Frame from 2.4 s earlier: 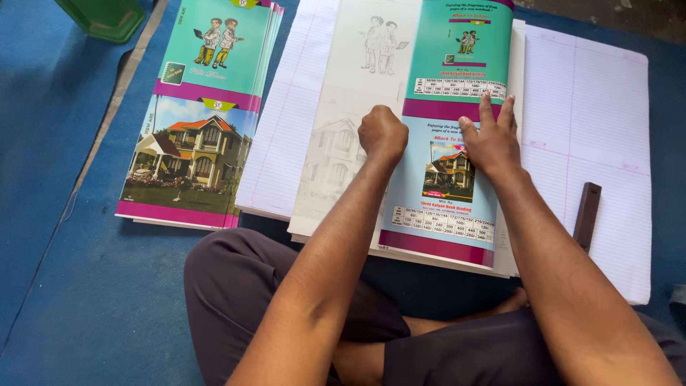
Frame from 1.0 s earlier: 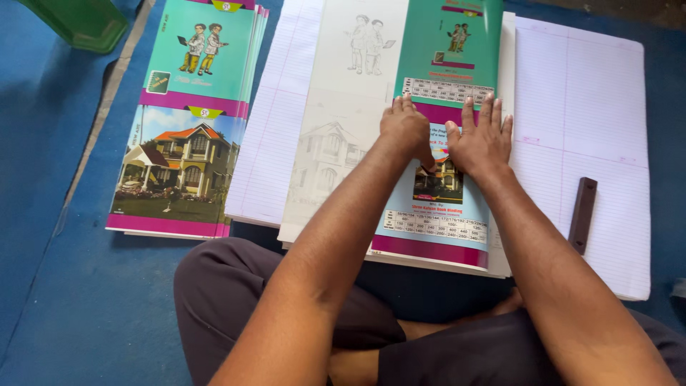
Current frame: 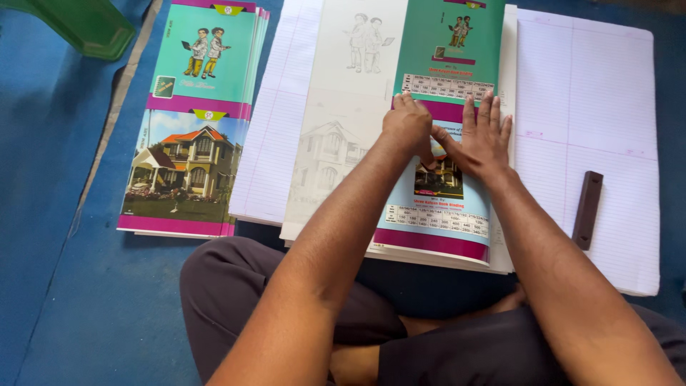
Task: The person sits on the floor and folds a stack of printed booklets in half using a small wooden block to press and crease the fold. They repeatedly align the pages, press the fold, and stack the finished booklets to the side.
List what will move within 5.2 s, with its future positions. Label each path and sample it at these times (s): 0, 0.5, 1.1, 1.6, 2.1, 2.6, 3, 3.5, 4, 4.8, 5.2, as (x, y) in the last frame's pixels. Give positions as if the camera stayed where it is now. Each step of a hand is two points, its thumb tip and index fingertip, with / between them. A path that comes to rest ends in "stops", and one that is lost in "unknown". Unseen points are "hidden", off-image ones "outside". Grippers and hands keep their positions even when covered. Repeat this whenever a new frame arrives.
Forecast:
teal and magenta printed booklet cover: (446, 113) (442, 114) (438, 113) (436, 113) (436, 114) (437, 115) (437, 116) (436, 123) (433, 128) (438, 140) (440, 144)
dark wooden block: (587, 210) (587, 210) (587, 210) (576, 207) (558, 166) (471, 141) (478, 125) (478, 102) (474, 78) (482, 49) (482, 37)
left hand: (429, 171)/(418, 103) (424, 170)/(428, 103) (422, 167)/(426, 102) (420, 167)/(424, 102) (422, 167)/(426, 102) (421, 170)/(425, 103) (423, 173)/(426, 107) (423, 182)/(425, 114) (420, 187)/(422, 119) (425, 202)/(426, 132) (426, 208)/(427, 137)
right hand: (432, 133)/(471, 97) (456, 112)/(469, 99) (539, 157)/(571, 134) (561, 192)/(599, 183) (555, 176)/(573, 145) (493, 150)/(467, 136) (490, 138)/(468, 129) (479, 111)/(473, 110) (472, 87)/(471, 86) (480, 58)/(478, 58) (481, 49)/(479, 47)

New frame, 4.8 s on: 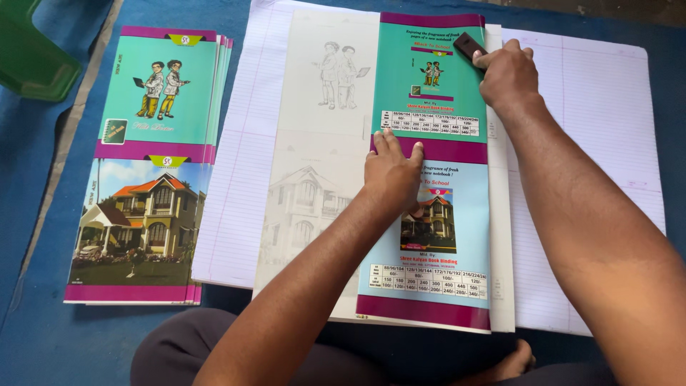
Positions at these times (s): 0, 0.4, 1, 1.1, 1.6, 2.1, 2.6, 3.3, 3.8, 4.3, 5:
teal and magenta printed booklet cover: (431, 150) (432, 155) (434, 159) (435, 156) (433, 141) (429, 110) (429, 98) (429, 93) stops
dark wooden block: (478, 56) (479, 44) (482, 26) (483, 31) (482, 66) (470, 80) (467, 100) (470, 134) (471, 154) (476, 184) (476, 234)
left hand: (417, 216)/(418, 141) (417, 223)/(419, 147) (417, 226)/(419, 151) (419, 225)/(421, 149) (421, 209)/(420, 131) (417, 177)/(417, 101) (420, 163)/(417, 88) (419, 154)/(417, 82) (423, 151)/(420, 80) stops
right hand: (476, 63)/(475, 62) (477, 53)/(476, 51) (482, 42)/(479, 31) (489, 54)/(482, 34) (495, 83)/(481, 60) (487, 97)/(469, 74) (483, 112)/(463, 95) (478, 139)/(465, 130) (485, 163)/(467, 144) (489, 187)/(469, 170) (495, 233)/(470, 217)

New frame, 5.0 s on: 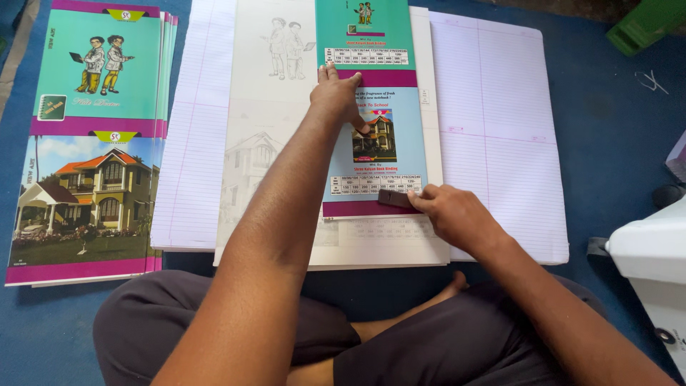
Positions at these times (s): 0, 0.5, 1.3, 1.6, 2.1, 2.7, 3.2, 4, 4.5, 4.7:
teal and magenta printed booklet cover: (368, 79) (365, 73) (357, 97) (357, 96) (363, 96) (363, 95) (367, 74) (324, 104) (315, 100) (307, 83)
dark wooden block: (408, 202) (406, 201) (467, 158) (472, 168) stops
left hand: (366, 136)/(359, 71) (362, 125)/(365, 87) (348, 149)/(345, 113) (318, 133)/(303, 110) (303, 163)/(299, 145) (311, 172)/(303, 150) (355, 167)/(331, 147) (288, 118)/(293, 107) (321, 154)/(296, 104) (288, 156)/(284, 96)
right hand: (431, 205)/(409, 194) (427, 205)/(408, 188) (458, 168)/(468, 148) (431, 155)/(445, 139) (407, 164)/(411, 149) (407, 166)/(408, 151) (436, 130)/(405, 113) (374, 193)/(347, 164) (337, 220)/(322, 180) (341, 212)/(329, 175)

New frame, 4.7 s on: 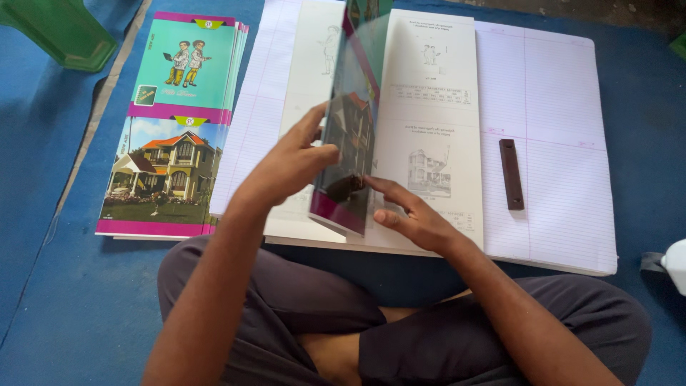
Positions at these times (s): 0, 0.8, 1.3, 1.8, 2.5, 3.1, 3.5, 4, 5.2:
teal and magenta printed booklet cover: (357, 91) (307, 91) (300, 92) (223, 85) (176, 109) stops
left hand: (336, 155)/(336, 103) (257, 163)/(244, 124) (252, 151)/(235, 120) (179, 151)/(159, 117) (132, 167)/(100, 138) (216, 137)/(203, 124) (288, 144)/(268, 131) (293, 162)/(280, 146) (292, 163)/(279, 147)
right hand: (379, 212)/(369, 179) (408, 184)/(412, 162) (411, 187)/(415, 163) (414, 190)/(417, 164) (419, 193)/(422, 166) (421, 187)/(424, 163) (460, 172)/(472, 152) (469, 174)/(493, 166) (475, 168)/(492, 149)

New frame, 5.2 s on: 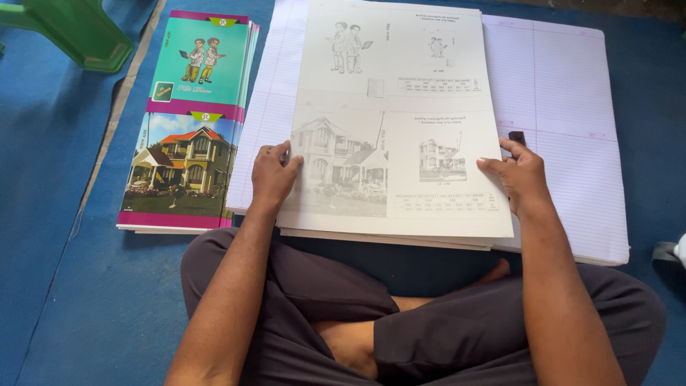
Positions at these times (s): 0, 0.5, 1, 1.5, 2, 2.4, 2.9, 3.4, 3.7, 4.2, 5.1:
teal and magenta printed booklet cover: (390, 107) (391, 107) (392, 107) (406, 105) (424, 110) (442, 105) (456, 108) (459, 102) (463, 97) (455, 74) (446, 55)
left hand: (300, 159)/(287, 143) (291, 147)/(280, 139) (290, 144)/(290, 137) (313, 155)/(303, 142) (337, 150)/(328, 144) (351, 153)/(341, 131) (361, 153)/(352, 132) (362, 152)/(355, 135) (356, 145)/(357, 143) (371, 138)/(384, 118) (410, 96)/(403, 118)
right hand: (480, 161)/(497, 142) (485, 158)/(493, 146) (490, 158)/(493, 149) (506, 154)/(514, 138) (552, 141)/(548, 132) (589, 130)/(574, 116) (571, 112)/(560, 99) (500, 112)/(509, 91) (477, 116)/(488, 92) (425, 137)/(435, 101) (419, 127)/(425, 103)

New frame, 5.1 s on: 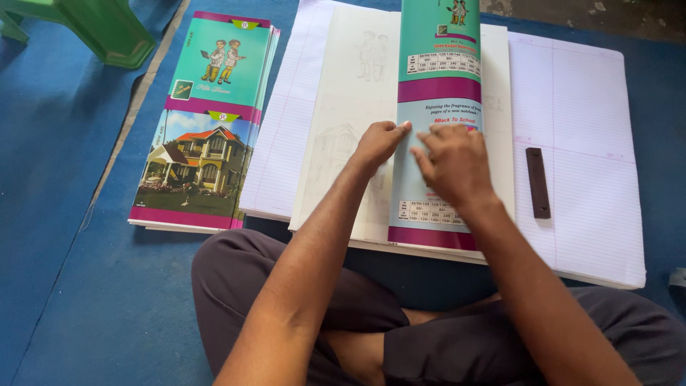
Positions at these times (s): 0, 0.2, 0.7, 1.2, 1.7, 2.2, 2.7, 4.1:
teal and magenta printed booklet cover: (439, 94) (440, 93) (440, 97) (444, 107) (449, 110) (453, 112) (455, 113) (460, 109)
left hand: (409, 124)/(402, 142) (409, 123)/(404, 138) (409, 125)/(406, 141) (413, 137)/(385, 132) (408, 143)/(388, 138) (408, 144)/(396, 140) (409, 144)/(399, 141) (425, 126)/(428, 123)
right hand: (413, 153)/(420, 133) (446, 111)/(459, 85) (455, 98)/(477, 72) (450, 113)/(475, 83) (449, 117)/(476, 87) (450, 118)/(477, 89) (453, 121)/(479, 93) (455, 116)/(481, 88)

